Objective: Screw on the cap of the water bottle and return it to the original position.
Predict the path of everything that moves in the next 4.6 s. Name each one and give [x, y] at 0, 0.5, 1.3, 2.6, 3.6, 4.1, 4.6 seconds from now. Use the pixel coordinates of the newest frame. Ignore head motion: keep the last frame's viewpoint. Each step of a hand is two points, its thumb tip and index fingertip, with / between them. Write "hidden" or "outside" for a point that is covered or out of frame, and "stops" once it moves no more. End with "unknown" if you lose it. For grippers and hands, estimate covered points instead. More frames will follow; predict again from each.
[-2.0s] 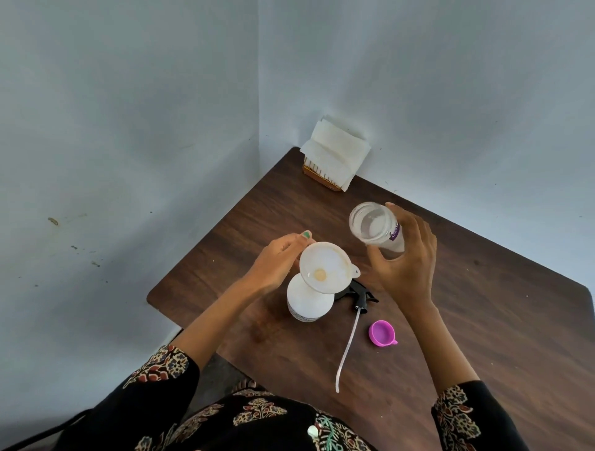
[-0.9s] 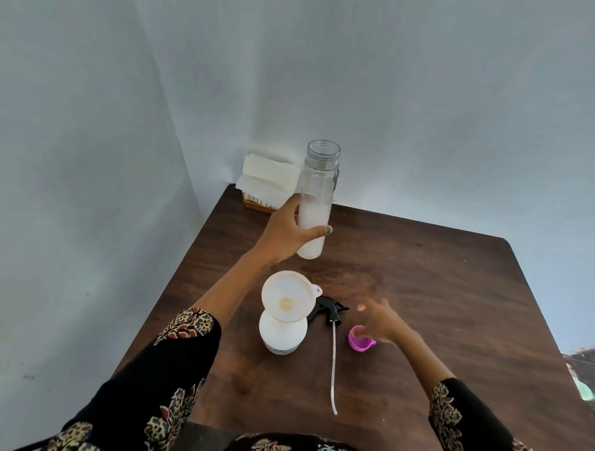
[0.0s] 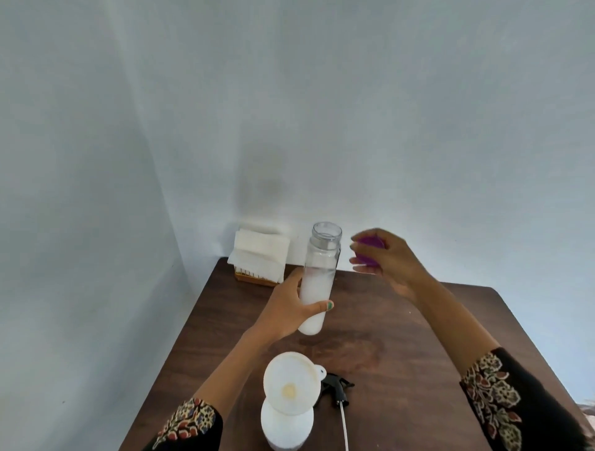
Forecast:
clear water bottle: [319, 279] [313, 274] [306, 271] [308, 273] [311, 249] [302, 239] [300, 243]
purple bottle cap: [370, 251] [322, 216] [317, 223] [318, 223] [312, 221] [303, 214] [301, 215]
left hand: [334, 302]/[320, 272] [328, 295]/[315, 266] [317, 291]/[307, 257] [322, 291]/[310, 258] [315, 257]/[307, 240] [304, 248]/[298, 232] [301, 256]/[293, 246]
right hand: [353, 245]/[353, 241] [322, 224]/[299, 205] [319, 242]/[302, 226] [322, 243]/[300, 221] [312, 238]/[304, 217] [305, 230]/[300, 213] [302, 235]/[299, 211]

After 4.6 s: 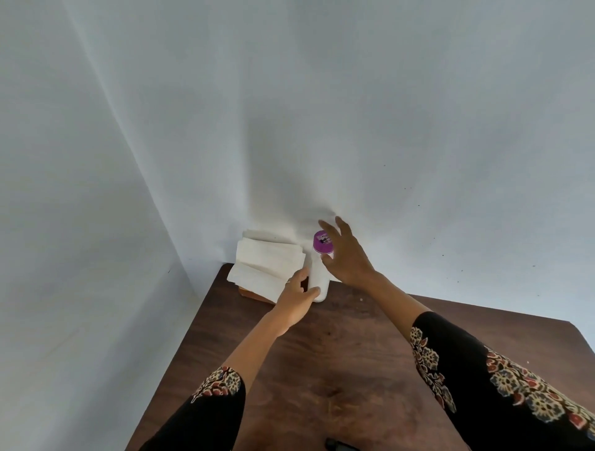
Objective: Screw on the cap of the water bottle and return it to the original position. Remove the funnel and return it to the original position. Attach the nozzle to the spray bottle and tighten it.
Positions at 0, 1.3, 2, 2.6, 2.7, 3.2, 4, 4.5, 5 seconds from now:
white funnel: hidden outside outside outside outside outside [356, 373] [355, 306] [363, 301]
left hand: [320, 285]/[310, 267] outside outside outside outside outside [340, 390]/[344, 365] [365, 313]/[342, 299] [339, 310]/[343, 302]
right hand: [323, 256]/[320, 222] outside outside outside outside outside [378, 395]/[372, 357] [361, 324]/[361, 294] [380, 353]/[377, 337]

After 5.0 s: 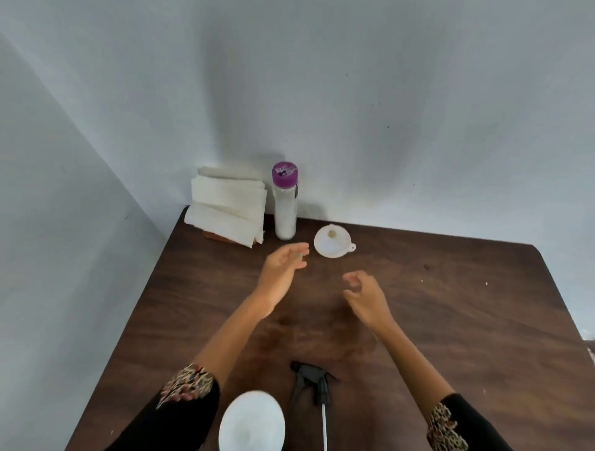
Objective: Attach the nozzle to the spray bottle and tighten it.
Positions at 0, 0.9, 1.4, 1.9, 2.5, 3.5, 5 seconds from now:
black spray nozzle with tube: [313, 378] [344, 324] [295, 321] [258, 398] [242, 421] [246, 403] [259, 400]
left hand: [301, 254]/[307, 246] outside/[224, 434] outside/[245, 440] outside/[233, 446] outside/[238, 445] outside/[238, 441] outside/[243, 423]
right hand: [346, 294]/[344, 279] [337, 357]/[354, 349] [261, 433]/[308, 383] outside outside/[224, 443] outside outside/[235, 439]

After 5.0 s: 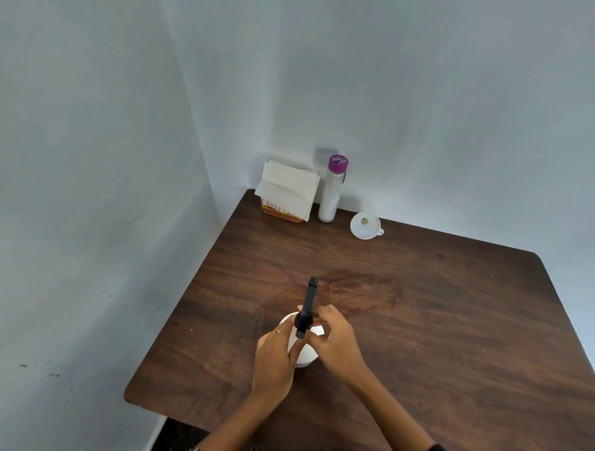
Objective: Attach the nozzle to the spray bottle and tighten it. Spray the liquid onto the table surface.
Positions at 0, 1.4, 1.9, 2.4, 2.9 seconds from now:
white spray bottle: [302, 344] [390, 438] [393, 435] [405, 443] outside
black spray nozzle with tube: [307, 309] [367, 354] [394, 341] [431, 357] [437, 380]
left hand: [305, 335]/[299, 314] [390, 410]/[389, 389] [405, 395]/[401, 386] [425, 407]/[422, 403] [433, 438]/[434, 436]
right hand: [300, 330]/[298, 311] [347, 344]/[343, 363] [377, 325]/[369, 344] [416, 336]/[404, 352] [417, 359]/[408, 380]

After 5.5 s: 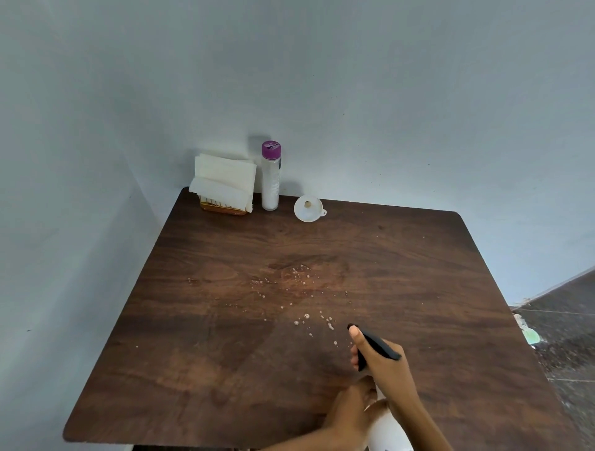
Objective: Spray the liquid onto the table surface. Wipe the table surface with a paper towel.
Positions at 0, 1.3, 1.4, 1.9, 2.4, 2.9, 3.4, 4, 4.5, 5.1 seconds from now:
white spray bottle: [387, 431] [347, 320] [352, 286] [352, 205] [346, 204] stops
black spray nozzle with tube: [374, 344] [357, 261] [363, 236] [362, 166] [353, 167] stops
white paper towel: [219, 193] [219, 193] [219, 193] [219, 193] [219, 193] [219, 193] [218, 192] [198, 203] [250, 282] [273, 321]
left hand: [399, 420]/[395, 407] [354, 303]/[344, 276] [369, 283]/[348, 253] [374, 210]/[354, 185] [365, 211]/[345, 193] [243, 214]/[241, 212] [220, 188]/[222, 193] [192, 192]/[188, 188] [231, 262]/[233, 260] [252, 316]/[250, 301]
right hand: [351, 329]/[350, 353] [335, 286]/[343, 275] [343, 258]/[350, 248] [352, 185]/[356, 178] [347, 187]/[350, 177] [302, 245]/[298, 225] [234, 195]/[231, 171] [245, 207]/[233, 178] [270, 276]/[269, 264] [298, 306]/[294, 299]

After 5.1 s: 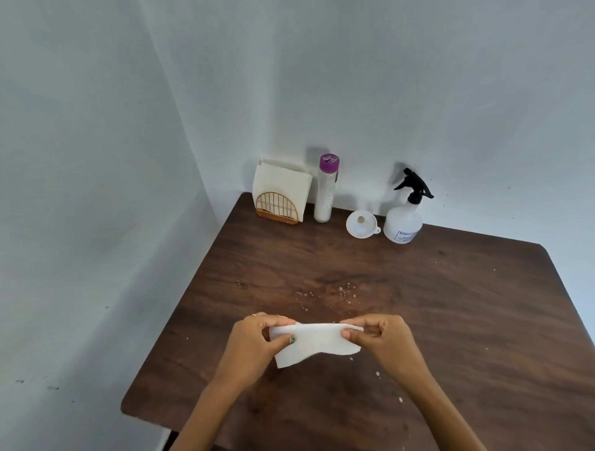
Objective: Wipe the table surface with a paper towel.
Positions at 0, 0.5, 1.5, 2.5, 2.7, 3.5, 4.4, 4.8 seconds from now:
white paper towel: [314, 341] [338, 370] [439, 395] [387, 316] [309, 357] [320, 367] [293, 359] [312, 289]
left hand: [294, 334]/[294, 317] [346, 358]/[344, 357] [249, 355]/[231, 336] [248, 354]/[232, 336] [247, 355]/[233, 336] [246, 347]/[235, 339] stops
right hand: [342, 331]/[339, 324] [345, 335]/[345, 327] [424, 403]/[427, 389] [363, 322]/[366, 320] [296, 371]/[285, 375] [316, 385]/[308, 380] [279, 368]/[279, 370] [316, 292]/[308, 286]

